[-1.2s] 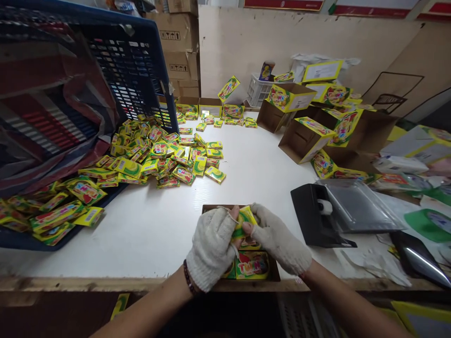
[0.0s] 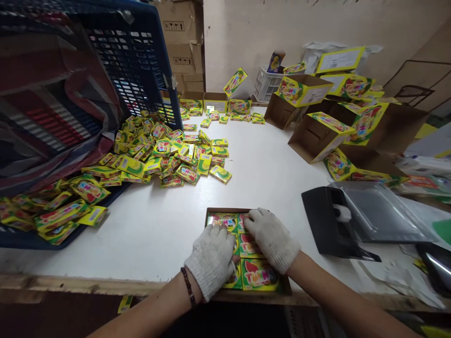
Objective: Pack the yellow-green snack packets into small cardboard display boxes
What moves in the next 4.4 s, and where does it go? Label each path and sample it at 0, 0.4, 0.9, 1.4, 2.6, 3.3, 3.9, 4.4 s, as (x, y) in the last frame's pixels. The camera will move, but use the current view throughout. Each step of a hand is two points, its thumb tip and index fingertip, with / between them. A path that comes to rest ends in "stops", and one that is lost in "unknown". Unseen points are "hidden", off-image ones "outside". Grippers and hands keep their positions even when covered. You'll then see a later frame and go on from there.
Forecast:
yellow-green snack packet: hidden (185, 173) (184, 203) (225, 244) (213, 240) (214, 248) stops
yellow-green snack packet: hidden hidden hidden hidden (171, 187) (223, 216) (223, 229) (217, 226)
yellow-green snack packet: hidden hidden hidden hidden hidden (158, 189) (158, 189) (169, 184)
left hand: (237, 253)/(232, 244) (188, 182)/(192, 173) (183, 209)/(181, 197) (193, 225)/(187, 204) (180, 170)/(164, 155) (217, 225)/(222, 198) (220, 239)/(217, 238) (179, 176)/(170, 172)
right hand: (250, 227)/(247, 226) (251, 234)/(240, 226) (256, 242)/(240, 226) (236, 231)/(227, 219) (223, 230)/(217, 227) (229, 208)/(230, 191) (229, 231)/(223, 221) (211, 262)/(207, 226)

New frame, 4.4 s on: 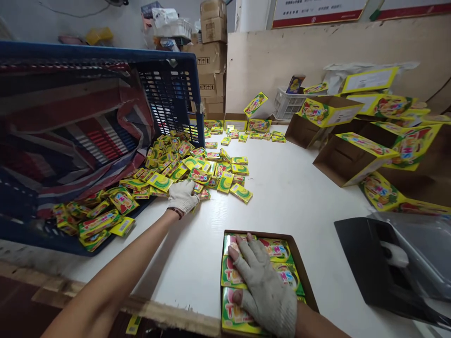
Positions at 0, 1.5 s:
yellow-green snack packet: (192, 200) (241, 235)
left hand: (201, 192)/(192, 188) (236, 245)/(228, 223)
right hand: (233, 292)/(228, 249) (255, 254)/(249, 240)

